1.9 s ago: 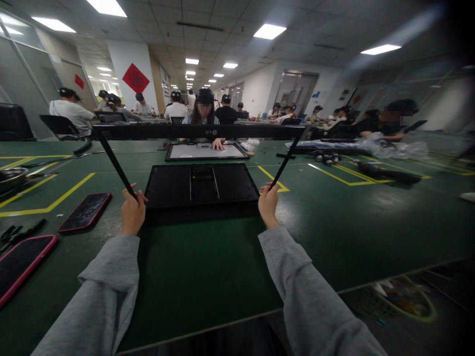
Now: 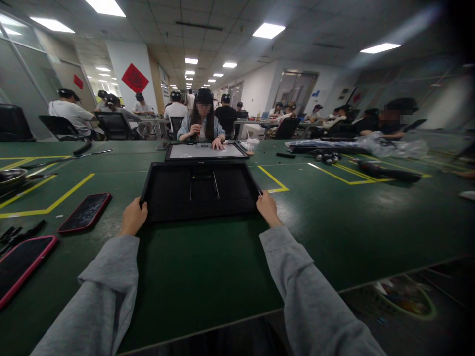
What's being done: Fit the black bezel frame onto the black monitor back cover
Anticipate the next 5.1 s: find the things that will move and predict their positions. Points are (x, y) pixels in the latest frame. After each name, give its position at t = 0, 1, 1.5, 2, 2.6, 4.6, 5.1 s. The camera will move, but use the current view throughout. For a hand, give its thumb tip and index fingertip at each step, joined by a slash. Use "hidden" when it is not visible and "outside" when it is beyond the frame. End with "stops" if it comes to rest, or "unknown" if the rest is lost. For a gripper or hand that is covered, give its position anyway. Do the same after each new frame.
black monitor bezel frame: (201, 191) (201, 192) (201, 192) (201, 192) (201, 192) (197, 165) (197, 166)
right hand: (261, 197)/(260, 195) (260, 196)/(260, 195) (260, 196)/(260, 195) (259, 196)/(260, 195) (260, 196)/(260, 195) (271, 183)/(274, 176) (272, 184)/(272, 178)

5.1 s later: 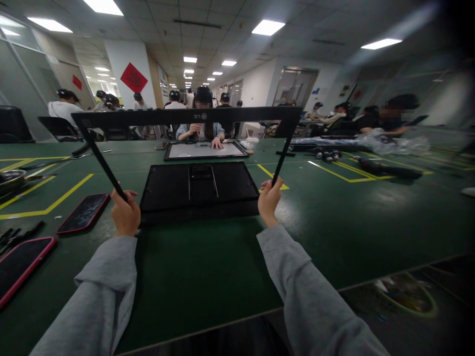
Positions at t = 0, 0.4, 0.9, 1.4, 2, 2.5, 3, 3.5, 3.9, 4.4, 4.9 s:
black monitor bezel frame: (195, 165) (202, 170) (200, 191) stops
left hand: (130, 195)/(121, 185) (138, 194)/(135, 186) (144, 202)/(140, 196) (141, 199)/(141, 198) (144, 199)/(140, 196) (144, 199)/(141, 196) (145, 199)/(141, 197) (143, 199)/(140, 197) (143, 199)/(140, 198) stops
right hand: (271, 183)/(271, 176) (270, 184)/(271, 178) (258, 194)/(258, 190) stops

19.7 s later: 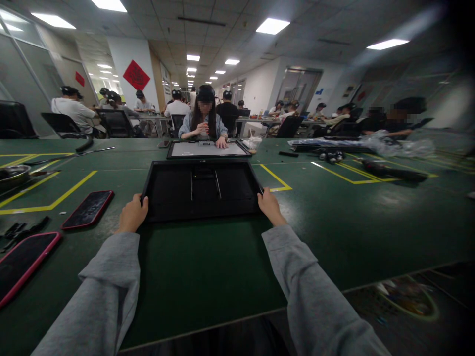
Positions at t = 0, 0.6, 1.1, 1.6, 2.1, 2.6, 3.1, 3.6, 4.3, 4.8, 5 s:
black monitor bezel frame: (203, 190) (203, 190) (202, 188) (201, 166) (201, 167) (200, 168) (200, 168) (200, 169) stops
left hand: (148, 198)/(141, 197) (147, 198)/(141, 196) (145, 196)/(142, 194) (132, 188)/(125, 180) (132, 189)/(125, 181) (132, 189)/(125, 181) (132, 190)/(126, 182) (133, 190)/(126, 182) (135, 190)/(130, 183) stops
right hand: (260, 194)/(262, 191) (261, 194)/(262, 191) (263, 193)/(263, 190) (276, 180)/(280, 172) (276, 181)/(278, 172) (275, 181)/(277, 172) (274, 181)/(276, 173) (273, 181)/(274, 174) (270, 182)/(271, 176) stops

